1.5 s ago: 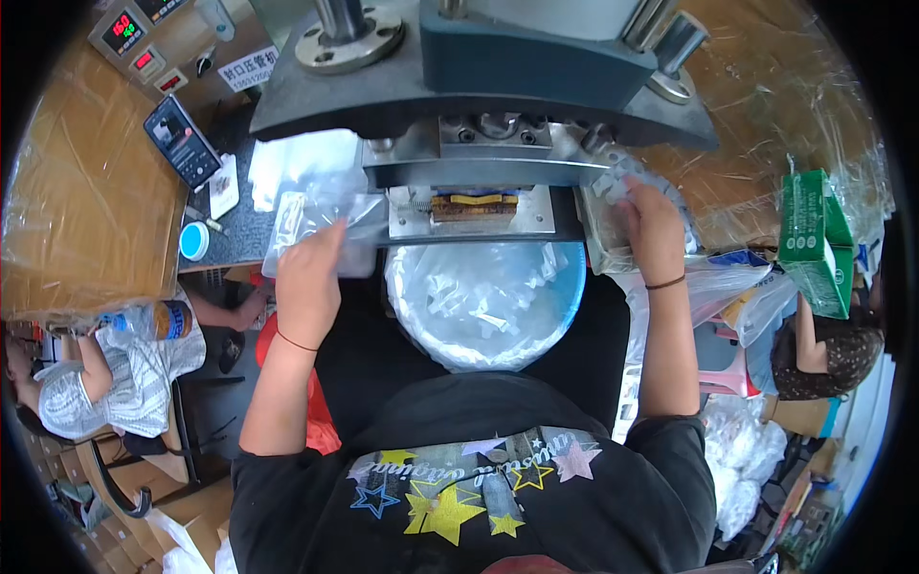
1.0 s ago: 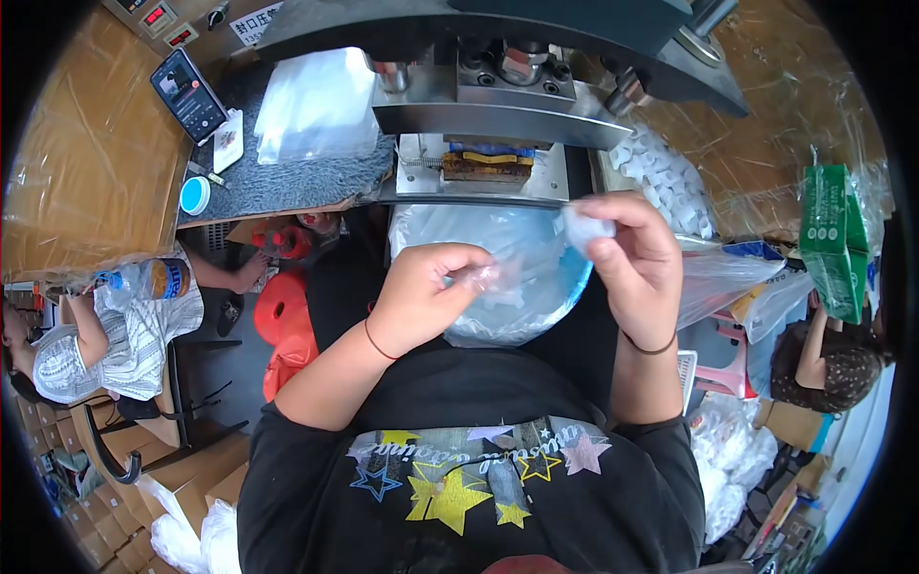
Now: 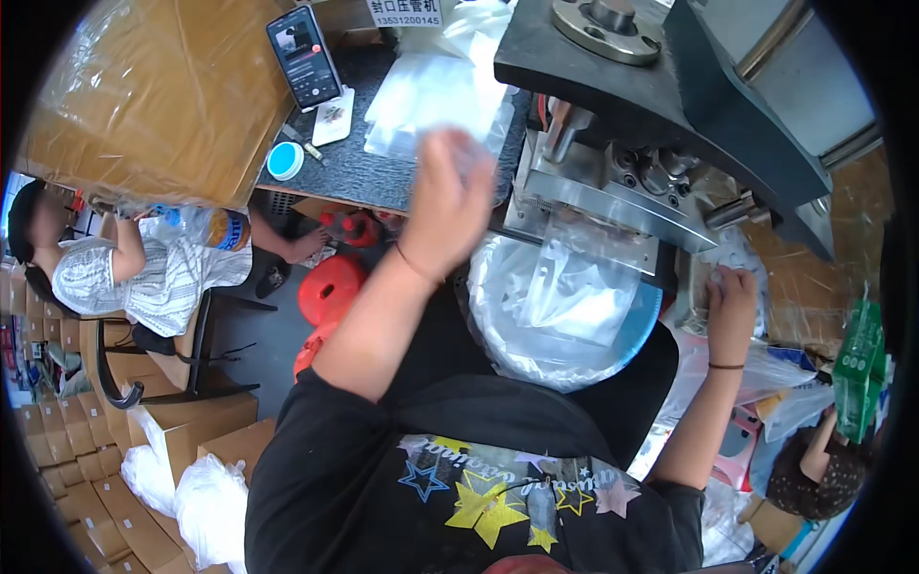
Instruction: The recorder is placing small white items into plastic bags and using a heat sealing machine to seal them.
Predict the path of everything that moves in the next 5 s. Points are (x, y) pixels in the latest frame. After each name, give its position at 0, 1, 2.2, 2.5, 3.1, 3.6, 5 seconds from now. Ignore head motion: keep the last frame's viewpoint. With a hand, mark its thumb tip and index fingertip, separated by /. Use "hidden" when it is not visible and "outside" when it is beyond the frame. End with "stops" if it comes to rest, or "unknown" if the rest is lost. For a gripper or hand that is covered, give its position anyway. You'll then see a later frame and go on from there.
clear plastic pouch: hidden (599, 321) (579, 279) (579, 279) hidden hidden hidden
clear plastic pouch: hidden (442, 169) (446, 161) (520, 243) (590, 326) (595, 335) (584, 356)
small white plastic spout: hidden hidden hidden (642, 312) (652, 292) (654, 365) (641, 334)
left hand: (487, 169)/(461, 131) (560, 317)/(559, 317) (475, 178)/(464, 136) (467, 241)/(473, 240) (571, 323)/(566, 330) (574, 338)/(567, 344) (586, 369)/(590, 374)
right hand: (717, 285)/(726, 267) (697, 323)/(687, 303) (723, 291)/(726, 271) (664, 312)/(662, 302) (648, 301)/(656, 283) (660, 357)/(650, 349) (644, 340)/(640, 326)

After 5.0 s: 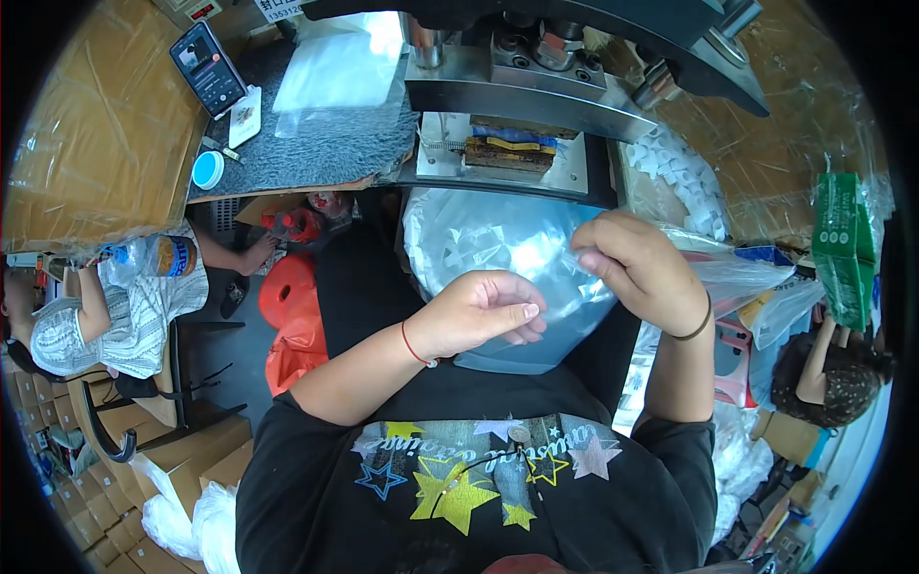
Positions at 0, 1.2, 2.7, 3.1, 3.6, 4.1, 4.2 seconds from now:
clear plastic pouch: (528, 291) (505, 221) hidden hidden hidden hidden hidden
clear plastic pouch: hidden (440, 203) (518, 254) (503, 209) (503, 209) hidden hidden
clear plastic pouch: hidden hidden hidden hidden (412, 174) (530, 275) (533, 280)
small white plastic spout: hidden (579, 223) (541, 181) hidden hidden hidden hidden
small white plastic spout: hidden hidden hidden hidden (635, 219) (569, 232) hidden
left hand: (534, 304)/(543, 310) (411, 221)/(412, 212) (511, 247)/(519, 248) (430, 136)/(424, 133) (396, 203)/(392, 182) (518, 278)/(530, 290) (527, 286)/(541, 294)
right hand: (587, 260)/(580, 247) (581, 234)/(579, 209) (644, 188)/(645, 162) (645, 192)/(647, 171) (643, 214)/(639, 204) (574, 226)/(567, 217) (612, 210)/(602, 195)

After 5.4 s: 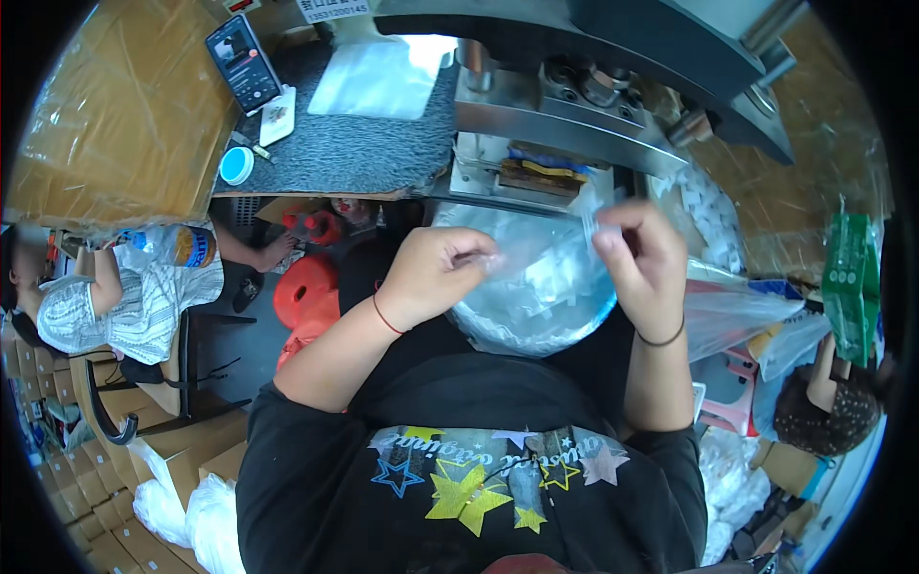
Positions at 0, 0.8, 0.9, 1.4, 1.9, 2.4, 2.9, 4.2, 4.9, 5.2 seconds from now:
clear plastic pouch: (534, 258) (544, 230) (537, 240) (537, 240) hidden hidden hidden hidden hidden hidden
clear plastic pouch: hidden hidden hidden (427, 177) (552, 287) (561, 304) (534, 236) hidden hidden hidden
clear plastic pouch: hidden hidden hidden hidden hidden hidden hidden (554, 301) (536, 250) (536, 250)
small white plastic spout: hidden hidden hidden (662, 240) (591, 232) hidden hidden hidden hidden hidden
large plastic bag of sealed pouches: (520, 284) (520, 284) (520, 284) (520, 284) (520, 284) (520, 284) (520, 284) (520, 284) (520, 284) (497, 291)
left hand: (493, 263)/(494, 260) (532, 225)/(544, 219) (491, 177)/(481, 168) (420, 214)/(418, 193) (540, 291)/(549, 304) (557, 316)/(565, 322) (473, 156)/(465, 150) (552, 304)/(557, 313) (480, 259)/(479, 267) (441, 247)/(429, 255)
right hand: (592, 238)/(596, 226) (673, 216)/(677, 196) (675, 222)/(681, 204) (656, 237)/(654, 224) (585, 237)/(589, 231) (637, 232)/(635, 217) (685, 220)/(692, 212) (603, 247)/(599, 237) (532, 294)/(532, 268) (536, 273)/(531, 253)

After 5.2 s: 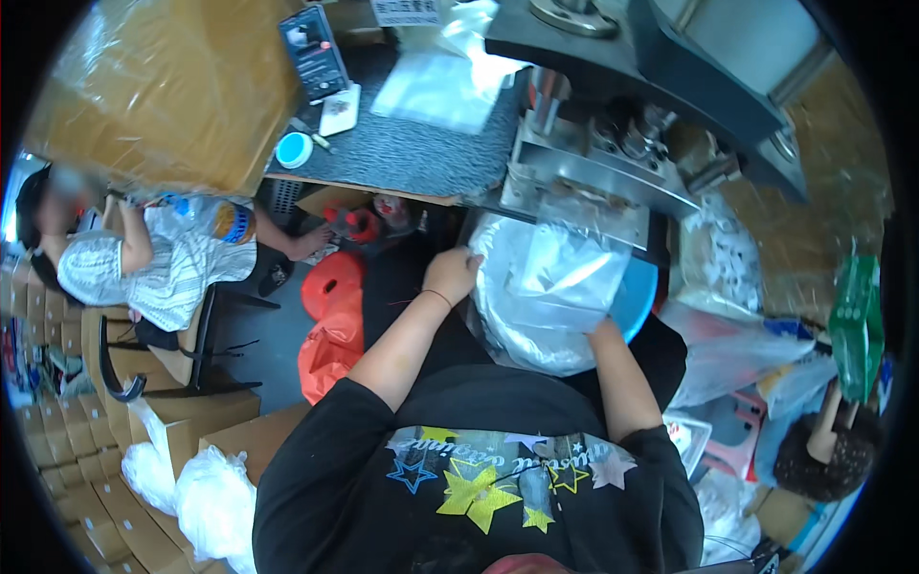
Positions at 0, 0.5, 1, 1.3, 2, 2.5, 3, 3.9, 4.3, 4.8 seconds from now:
large plastic bag of sealed pouches: (543, 301) (554, 314) (570, 352) (574, 351) (612, 330) (543, 304) (519, 301) (594, 307) (592, 301) (602, 306)
left hand: (481, 259)/(468, 265) (490, 272)/(475, 284) (506, 296)/(493, 287) (511, 280)/(496, 286) (576, 355)/(600, 317) (567, 311)/(579, 302) (563, 325)/(586, 310) (554, 309)/(557, 302) (552, 310)/(553, 304) (555, 316)/(547, 312)
right hand: (568, 297)/(566, 276) (653, 297)/(637, 288) (669, 319)/(659, 329) (670, 331)/(665, 340) (558, 370)/(567, 360) (573, 317)/(575, 317) (578, 332)/(568, 323) (574, 308)/(567, 314) (557, 323)/(564, 315) (574, 299)/(572, 300)

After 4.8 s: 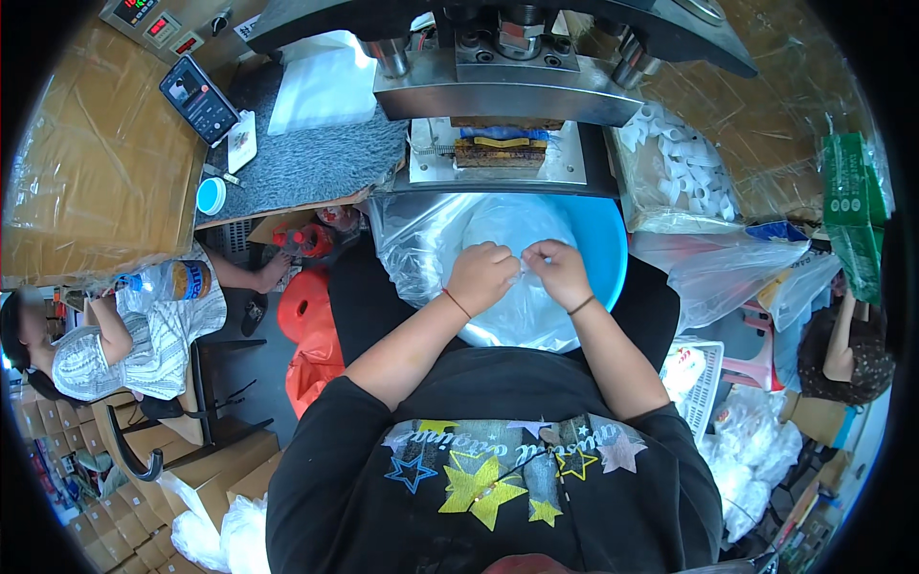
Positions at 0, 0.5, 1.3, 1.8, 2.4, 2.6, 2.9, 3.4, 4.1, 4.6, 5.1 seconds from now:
large plastic bag of sealed pouches: (510, 265) (497, 255) (488, 245) (494, 259) outside outside outside hidden hidden hidden hidden
empty clear plastic liner bag: hidden hidden hidden hidden hidden (398, 314) (398, 314) (398, 314) (429, 264) (481, 275) (501, 283)
left hand: (514, 275)/(503, 274) (519, 276)/(521, 269) (513, 260)/(512, 255) (530, 289)/(525, 286) outside unknown
right hand: (529, 252)/(528, 253) (519, 276)/(521, 275) (523, 264)/(513, 253) (559, 258)/(553, 250) (558, 437)/(551, 421) (481, 319)/(462, 313) (458, 272)/(447, 267) (493, 281)/(497, 283) (438, 285)/(441, 268) (524, 251)/(510, 252) (553, 222)/(540, 226)

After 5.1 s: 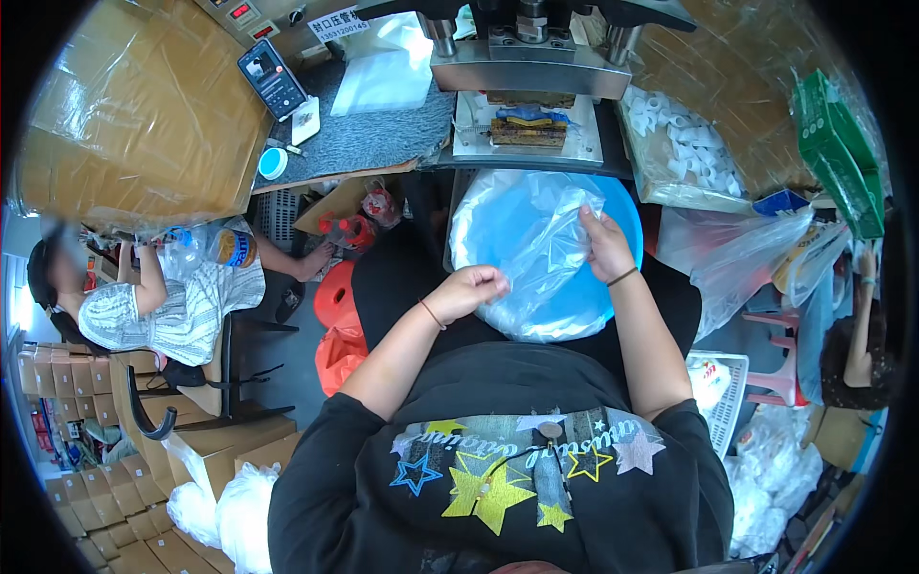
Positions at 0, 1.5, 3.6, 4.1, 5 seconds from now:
clear plastic pouch: hidden hidden (550, 227) (556, 225) (542, 202)
clear plastic pouch: hidden hidden (379, 99) (379, 99) (387, 140)
small white plastic spout: hidden hidden (543, 150) (567, 155) hidden
empty clear plastic liner bag: (531, 255) (543, 266) (520, 216) stops
left hand: (501, 273)/(500, 284) (472, 251)/(473, 241) (534, 222)/(539, 230) (546, 234)/(561, 231) (417, 176)/(420, 150)
right hand: (580, 209)/(568, 215) (638, 305)/(637, 299) (581, 145)/(569, 141) (683, 159)/(675, 139) (684, 165)/(683, 155)

